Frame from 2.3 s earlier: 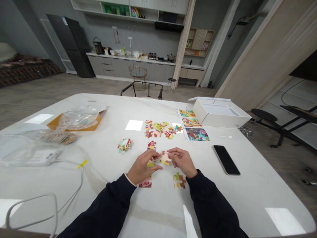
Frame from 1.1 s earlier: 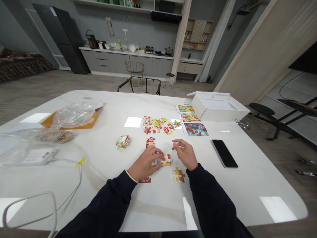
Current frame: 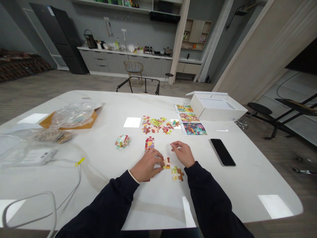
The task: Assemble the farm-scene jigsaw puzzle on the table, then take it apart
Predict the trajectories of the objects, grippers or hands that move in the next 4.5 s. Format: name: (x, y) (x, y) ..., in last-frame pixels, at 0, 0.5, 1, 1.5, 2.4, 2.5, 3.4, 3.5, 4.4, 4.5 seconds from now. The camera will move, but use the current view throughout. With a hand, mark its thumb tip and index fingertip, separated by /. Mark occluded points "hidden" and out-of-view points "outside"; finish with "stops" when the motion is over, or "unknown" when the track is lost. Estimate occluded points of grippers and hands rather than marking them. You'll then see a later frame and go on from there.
pale green puzzle piece with red roof edge: (122, 140) (122, 140) (122, 140) (148, 146) (171, 142) (170, 142) (169, 145) (169, 144) (151, 135) (151, 135)
left hand: (163, 168)/(165, 168) (146, 148)/(147, 142) (124, 143)/(120, 138) (145, 150)/(143, 141) (138, 146)/(138, 141) (139, 146)/(139, 142) (145, 150)/(148, 146) (146, 151)/(150, 146) stops
right hand: (172, 144)/(171, 146) (172, 144)/(172, 147) (171, 145)/(171, 147) (168, 146)/(166, 146) (175, 140)/(176, 141) (173, 141)/(175, 142) (171, 143)/(174, 145) (171, 142)/(173, 142) (154, 133)/(154, 132) (154, 134)/(154, 132)

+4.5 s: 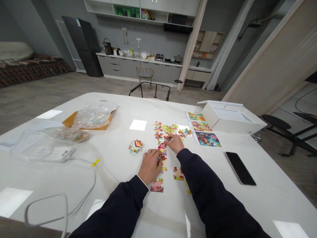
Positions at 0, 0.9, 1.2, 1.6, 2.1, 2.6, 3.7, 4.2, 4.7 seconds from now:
right hand: (166, 141)/(166, 140) (162, 141)/(159, 137) (163, 143)/(161, 138) (162, 141)/(158, 138) (162, 138)/(159, 134) (165, 141)/(162, 136) (179, 149)/(177, 144) (176, 142)/(175, 137) (181, 141)/(182, 137)

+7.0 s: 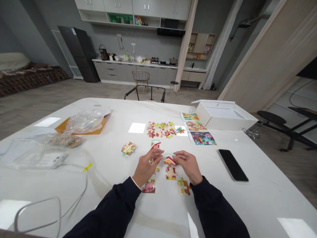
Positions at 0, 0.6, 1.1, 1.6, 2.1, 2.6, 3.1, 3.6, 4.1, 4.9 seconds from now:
puzzle piece with red and orange barn roof: (169, 159) (164, 143) stops
pink pig puzzle piece: (149, 187) (149, 187) (149, 187) (149, 187) (149, 187) (149, 187) (149, 187) (149, 186) (155, 180) (153, 179)
left hand: (160, 158)/(161, 152) (157, 160)/(161, 155) (157, 160)/(161, 157) (156, 160)/(160, 157) (138, 147)/(143, 145) (132, 151)/(129, 143) (150, 169)/(148, 163) (148, 192)/(148, 182) (154, 183)/(154, 174) (154, 182)/(152, 174)
right hand: (172, 157)/(174, 156) (166, 140)/(167, 139) (164, 143)/(164, 140) (164, 143)/(164, 140) (164, 151)/(164, 146) (166, 162)/(167, 163) (162, 172)/(158, 165) (160, 174)/(155, 166) (160, 173)/(156, 167) (159, 176)/(156, 167)

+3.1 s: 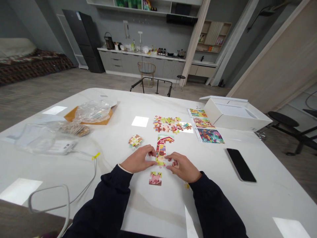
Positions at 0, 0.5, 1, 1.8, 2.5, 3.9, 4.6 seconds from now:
pink pig puzzle piece: (156, 178) (155, 178) (161, 173) (160, 172) (160, 172) (158, 181) (159, 180)
left hand: (157, 162)/(155, 156) (155, 184)/(154, 174) (160, 176)/(161, 168) (160, 175)/(159, 168) (162, 177)/(159, 169) (157, 187)/(158, 177) (157, 187)/(158, 175)

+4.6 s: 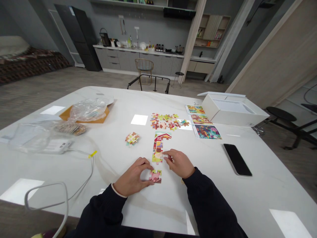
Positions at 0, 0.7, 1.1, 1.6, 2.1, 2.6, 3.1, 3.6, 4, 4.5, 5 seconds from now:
pink pig puzzle piece: (156, 177) (148, 175) (149, 174) (157, 177) (164, 174) (164, 174) (165, 175) (164, 175) (164, 176) (167, 178) (167, 178)
green and brown puzzle piece: hidden hidden hidden hidden hidden (186, 177) (186, 177) (185, 176) (195, 177) stops
yellow-green, cream and brown puzzle piece: (132, 138) (132, 138) (132, 138) (132, 138) (132, 138) (132, 138) (132, 138) (132, 138) (132, 138) (133, 138) (178, 155)
left hand: (154, 183)/(155, 172) (148, 178)/(148, 169) (148, 178)/(148, 170) (157, 180)/(157, 171) (164, 179)/(162, 169) (164, 180)/(163, 169) (163, 181)/(163, 170) (164, 182)/(163, 168) (163, 178)/(161, 166) (134, 141)/(132, 138) (178, 160)/(172, 155)
right hand: (166, 158)/(162, 155) (166, 158)/(162, 155) (166, 158)/(162, 155) (165, 158)/(162, 154) (167, 161)/(163, 155) (176, 156)/(171, 153) (175, 159)/(175, 155) (184, 185)/(178, 178) (195, 185)/(190, 181) (200, 155)/(196, 151) (185, 158)/(182, 152)

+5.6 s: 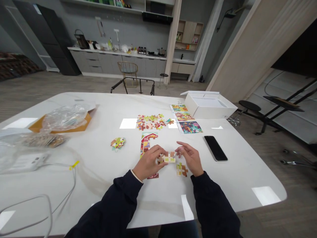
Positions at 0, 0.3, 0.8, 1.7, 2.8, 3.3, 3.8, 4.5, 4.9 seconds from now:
yellow-green, cream and brown puzzle piece: (169, 157) (178, 167) (185, 170) (183, 172) (180, 169) (181, 165) stops
left hand: (167, 163)/(168, 157) (176, 172)/(174, 163) (182, 185)/(187, 176) (182, 178)/(182, 170) (179, 174)/(179, 165) (181, 174)/(181, 161) (180, 174)/(183, 159) (176, 170)/(182, 161) (176, 170)/(181, 160)
right hand: (180, 148)/(177, 144) (183, 164)/(180, 157) (193, 167)/(195, 164) (184, 165)/(183, 164) (184, 166)/(183, 164) (185, 167)/(183, 159) (186, 164)/(185, 160) (182, 171)/(183, 158) (181, 172)/(184, 159)

